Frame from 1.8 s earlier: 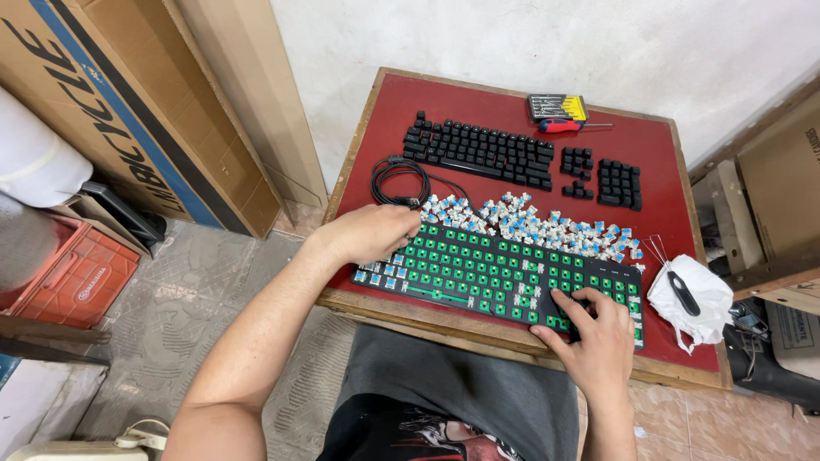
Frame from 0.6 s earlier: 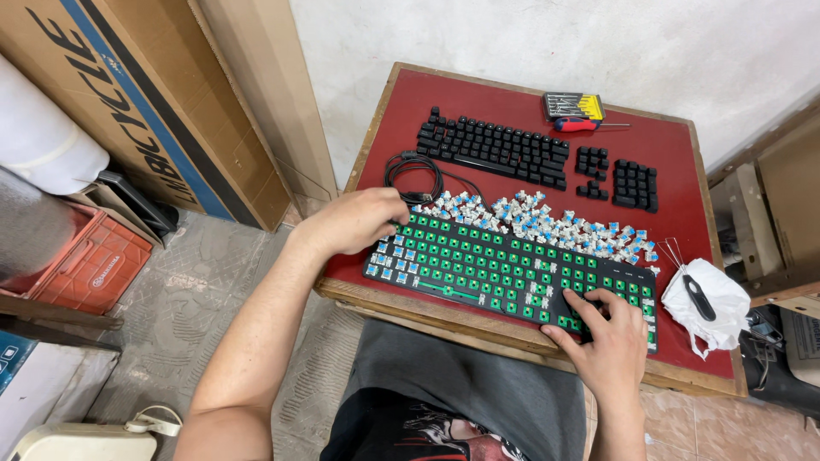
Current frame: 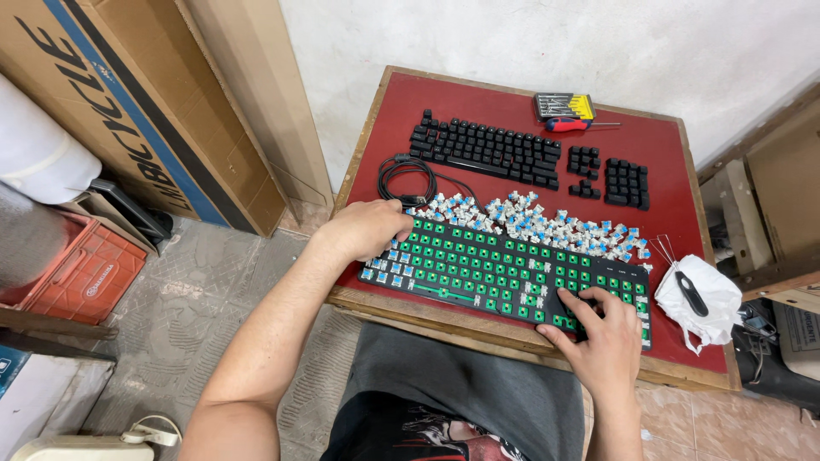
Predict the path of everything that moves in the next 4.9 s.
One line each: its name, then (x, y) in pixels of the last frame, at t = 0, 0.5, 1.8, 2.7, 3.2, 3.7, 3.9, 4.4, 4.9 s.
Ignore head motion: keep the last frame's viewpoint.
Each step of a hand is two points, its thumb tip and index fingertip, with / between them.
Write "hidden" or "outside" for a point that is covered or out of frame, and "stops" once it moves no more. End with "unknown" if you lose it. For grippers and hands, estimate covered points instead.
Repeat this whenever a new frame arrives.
blue and white keyboard switch: (393, 255) (393, 255) hidden hidden hidden (435, 198) hidden hidden hidden
left hand: (374, 236)/(396, 241) (376, 237)/(392, 242) (389, 261)/(399, 256) (387, 262)/(394, 253) (389, 257)/(394, 248) (426, 204)/(440, 197) (405, 213)/(418, 218) (396, 260)/(408, 257) (403, 261)/(405, 256)

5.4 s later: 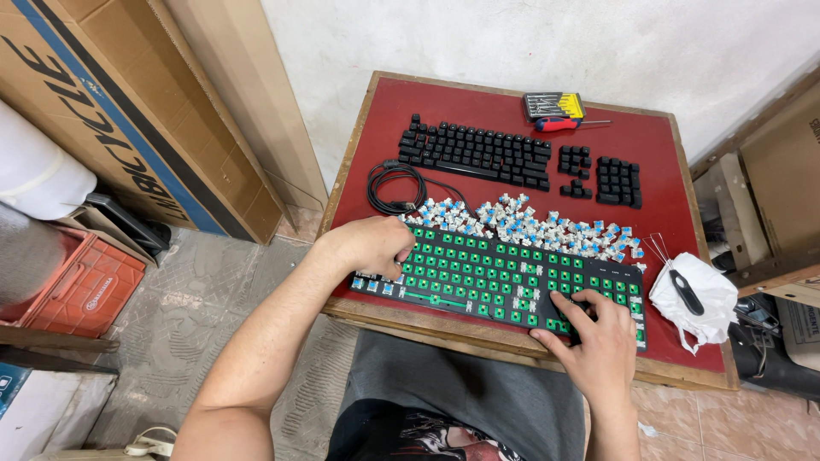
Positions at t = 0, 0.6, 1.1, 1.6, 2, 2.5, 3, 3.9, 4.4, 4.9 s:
blue and white keyboard switch: hidden hidden hidden hidden hidden hidden hidden hidden (398, 265) (435, 214)
left hand: (393, 274)/(394, 261) (390, 264)/(392, 263) (388, 273)/(389, 265) (389, 266)/(379, 260) (391, 277)/(392, 263) (393, 271)/(399, 262) (392, 270)/(388, 263) (390, 269)/(400, 262) (393, 267)/(396, 265) (427, 227)/(434, 221)

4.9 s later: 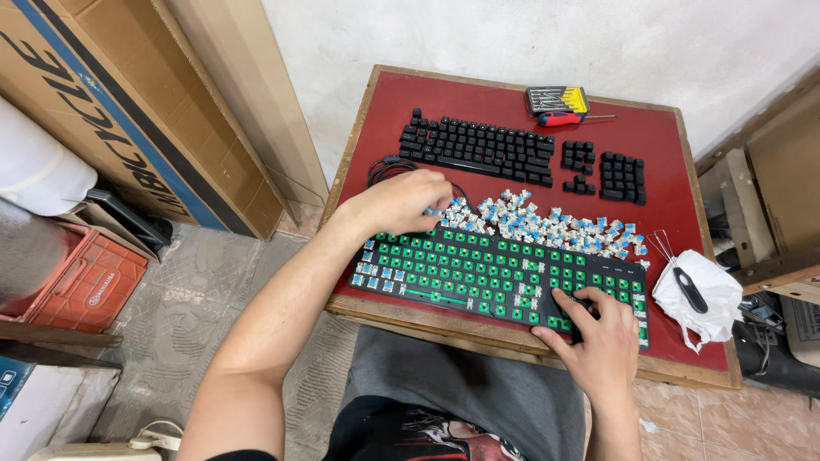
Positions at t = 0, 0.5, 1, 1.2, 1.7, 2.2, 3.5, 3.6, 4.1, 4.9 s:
blue and white keyboard switch: (398, 275) (398, 275) hidden hidden hidden hidden hidden hidden hidden (444, 206)
left hand: (427, 224)/(433, 218) (391, 221)/(398, 224) (398, 288)/(401, 276) (398, 279)/(401, 270) (399, 286)/(398, 272) (401, 286)/(404, 269) (396, 275)/(401, 272) (396, 281)/(400, 273) (405, 273)/(404, 278) (439, 218)/(445, 205)

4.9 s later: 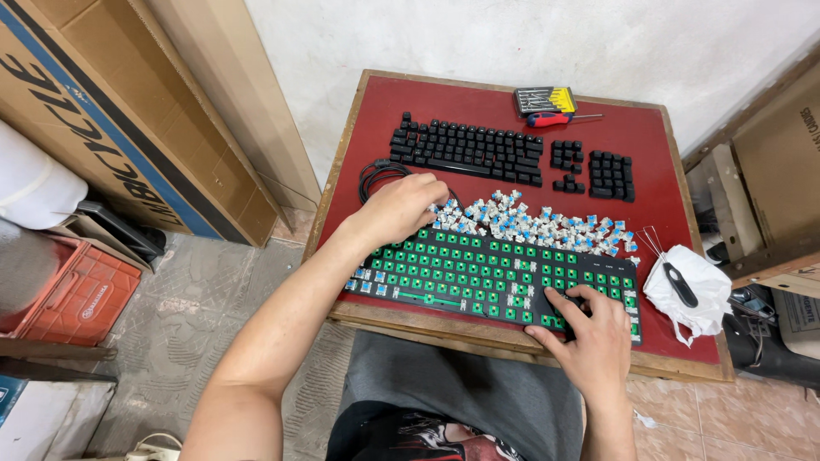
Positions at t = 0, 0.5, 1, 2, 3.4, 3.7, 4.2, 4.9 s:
left hand: (430, 221)/(435, 208) (391, 276)/(398, 257) (380, 306)/(380, 293) (383, 302)/(380, 289) (376, 261)/(380, 256) (385, 290)/(384, 280) (382, 292)/(375, 277) (385, 287)/(376, 283)

